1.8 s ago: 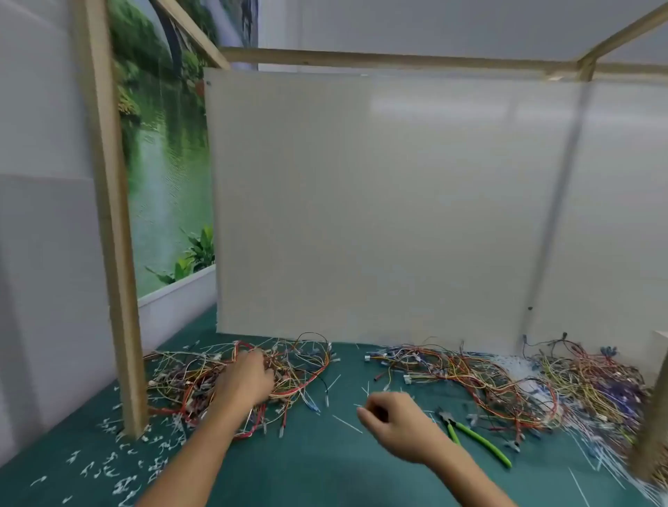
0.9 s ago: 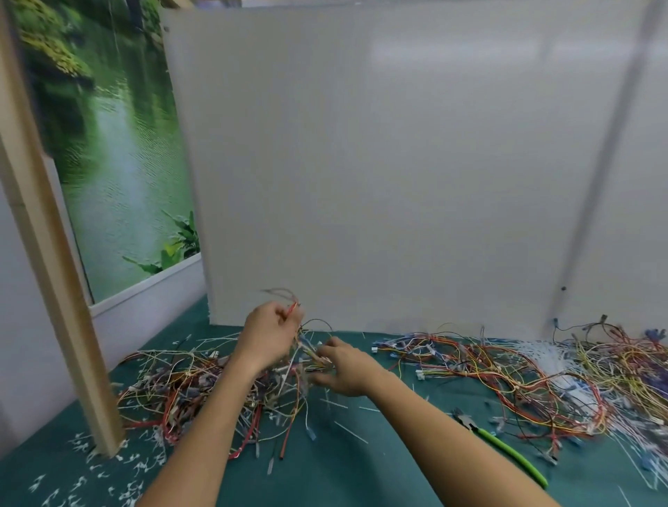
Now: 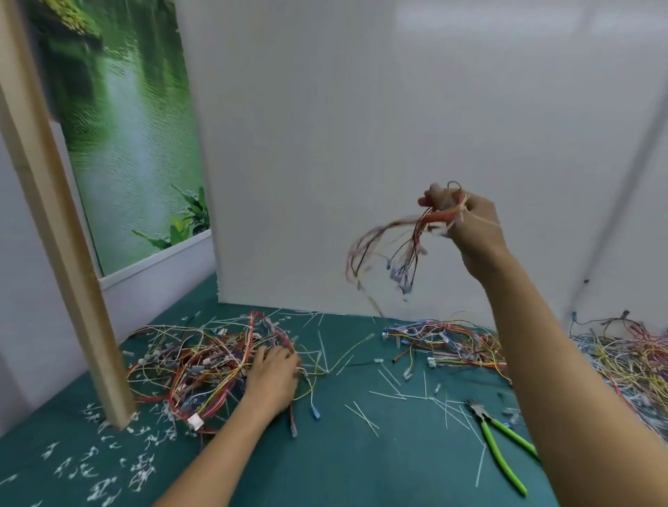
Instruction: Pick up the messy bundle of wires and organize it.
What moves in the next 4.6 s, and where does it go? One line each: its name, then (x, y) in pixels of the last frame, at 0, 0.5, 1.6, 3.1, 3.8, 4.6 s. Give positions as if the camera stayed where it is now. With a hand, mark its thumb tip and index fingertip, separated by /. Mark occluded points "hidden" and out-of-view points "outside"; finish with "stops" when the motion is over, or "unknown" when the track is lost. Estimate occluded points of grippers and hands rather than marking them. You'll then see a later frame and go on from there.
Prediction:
multicolored wire harness: (415, 232) (442, 325) (427, 349) (431, 356) (445, 356) (419, 339)
left hand: (299, 376)/(299, 355) (374, 349)/(366, 329) (360, 330)/(358, 329) (344, 307)/(356, 299) (383, 343)/(378, 332) (356, 301)/(357, 300)
right hand: (432, 187)/(426, 199) (465, 270)/(426, 267) (490, 306)/(433, 303) (402, 325)/(408, 323) (454, 296)/(438, 306) (430, 303)/(408, 301)

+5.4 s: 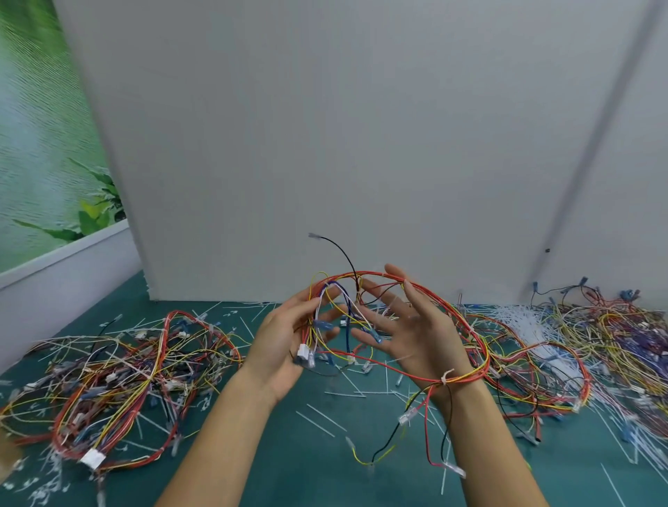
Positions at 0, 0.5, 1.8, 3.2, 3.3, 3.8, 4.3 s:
multicolored wire harness: (386, 326) (386, 325) (388, 324) (388, 366) (389, 367) (387, 329) (365, 302)
left hand: (323, 299)/(334, 281) (319, 290)/(334, 284) (315, 286)/(320, 280) (362, 337)/(359, 339) (361, 339)/(359, 340) (316, 298)/(317, 297) (276, 281)/(284, 279)
right hand: (396, 283)/(379, 266) (401, 284)/(376, 281) (407, 282)/(387, 282) (369, 303)/(373, 316) (373, 302)/(377, 316) (424, 288)/(402, 288) (445, 283)/(432, 280)

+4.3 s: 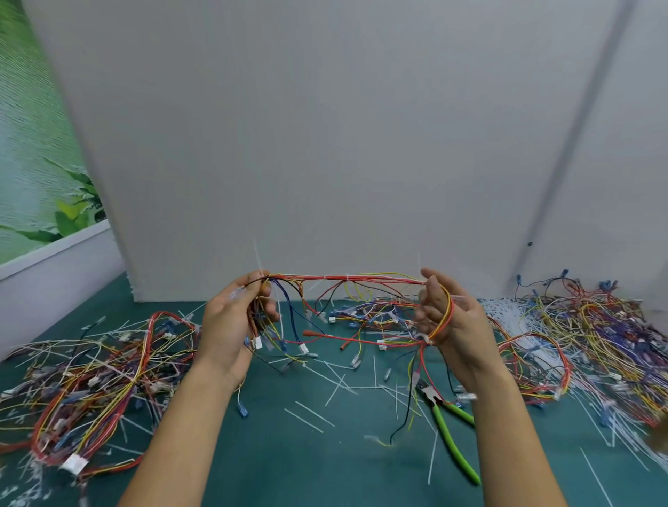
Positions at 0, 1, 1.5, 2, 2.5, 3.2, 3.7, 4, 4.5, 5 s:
multicolored wire harness: (350, 298) (353, 297) (330, 285) (337, 278) (336, 286) (337, 303) (337, 325) (342, 321) (363, 309) (324, 327)
left hand: (260, 279)/(268, 276) (243, 273)/(254, 261) (247, 280)/(248, 271) (276, 289)/(280, 277) (264, 282)/(283, 270) (269, 291)/(272, 274) (275, 309)/(282, 286) (292, 300)/(299, 296) (297, 324)/(307, 291) (242, 300)/(258, 314)
right hand: (428, 277)/(416, 275) (407, 297)/(398, 306) (377, 300)/(379, 275) (350, 309)/(350, 268) (356, 305)/(346, 283) (368, 302)/(369, 286) (325, 367)/(323, 327) (345, 322)/(344, 320) (376, 297)/(370, 295) (342, 347)/(343, 325)

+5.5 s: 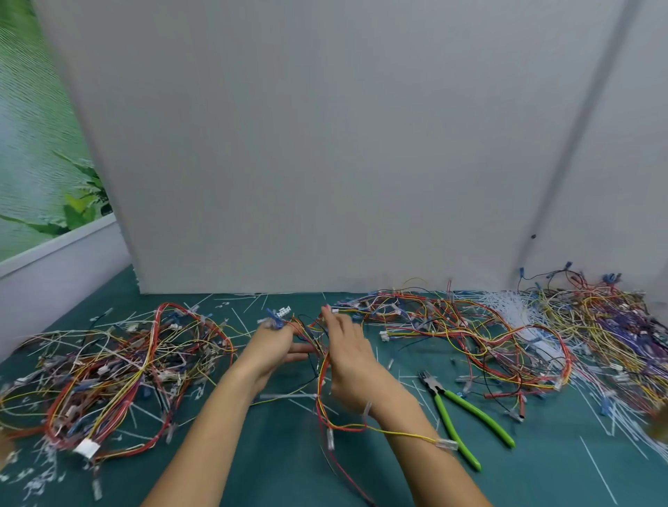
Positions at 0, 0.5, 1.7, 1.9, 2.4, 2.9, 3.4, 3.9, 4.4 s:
multicolored wire harness: (322, 355) (329, 340) (340, 336) (343, 332) (342, 329) (332, 325) (346, 332) (351, 342) (356, 343)
left hand: (294, 331)/(301, 330) (266, 308)/(290, 314) (316, 322)/(320, 312) (309, 325)/(313, 315) (286, 325)/(270, 309) (309, 324)/(297, 326) (319, 318)/(319, 320) (346, 323)/(342, 307) (347, 318)/(354, 308)
right hand: (333, 370)/(326, 306) (366, 343)/(339, 320) (356, 307)/(348, 313) (378, 292)/(369, 295) (386, 294)/(377, 301) (334, 378)/(340, 390) (356, 306)/(353, 303) (346, 307)/(344, 310) (348, 304)/(348, 310)

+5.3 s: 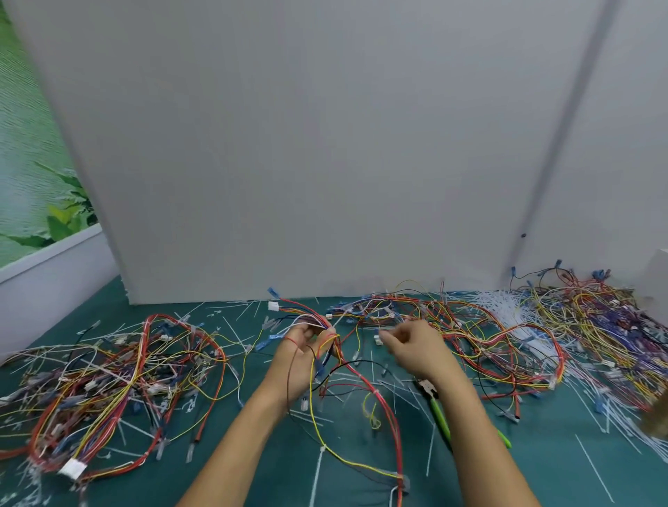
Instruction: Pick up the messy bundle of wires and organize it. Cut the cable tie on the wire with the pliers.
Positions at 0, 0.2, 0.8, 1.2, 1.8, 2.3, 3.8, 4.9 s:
multicolored wire harness: (339, 371) (332, 368) (338, 368) (333, 364) (313, 354) (311, 355) (300, 356) (300, 363)
green-handled cutting pliers: (444, 416) (444, 416) (445, 415) (434, 381) (366, 363) (368, 369) (348, 347) (343, 347)
left hand: (332, 333)/(334, 327) (324, 325)/(324, 324) (330, 330)/(330, 332) (325, 328)/(329, 329) (300, 311)/(310, 306) (298, 311)/(310, 306) (300, 311)/(308, 315) (309, 321)/(315, 326)
right hand: (380, 332)/(386, 347) (403, 376)/(426, 369) (411, 382)/(431, 372) (406, 336)/(410, 350) (364, 329)/(355, 323) (343, 382)/(347, 365) (335, 351)/(318, 356) (326, 349)/(323, 362)

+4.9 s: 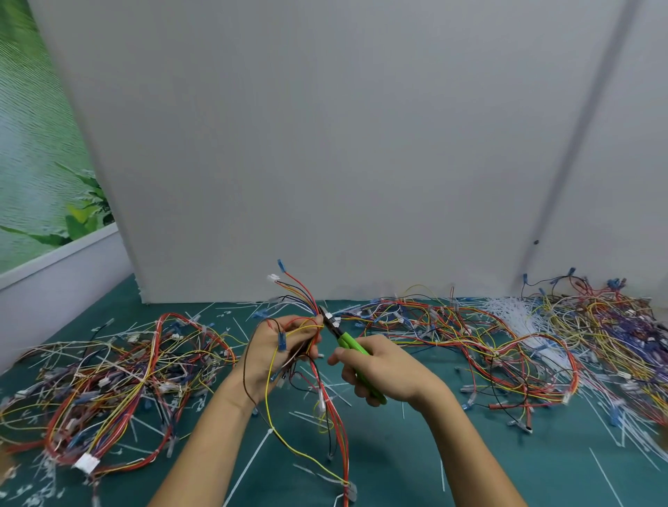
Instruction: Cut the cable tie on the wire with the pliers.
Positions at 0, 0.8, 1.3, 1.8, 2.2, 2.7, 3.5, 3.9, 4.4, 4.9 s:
multicolored wire harness: (310, 366) (307, 380) stops
green-handled cutting pliers: (353, 351) (342, 366) (347, 380) (347, 374) stops
left hand: (320, 324)/(325, 329) (312, 346)/(315, 345) stops
right hand: (336, 352)/(333, 366) (330, 372)/(331, 388) (322, 377)/(334, 385) (329, 371)/(338, 389) (319, 379)/(334, 385) (328, 376)/(333, 392) (324, 373)/(332, 389) (312, 367)/(327, 384) (325, 366)/(332, 385) (313, 365)/(325, 385)

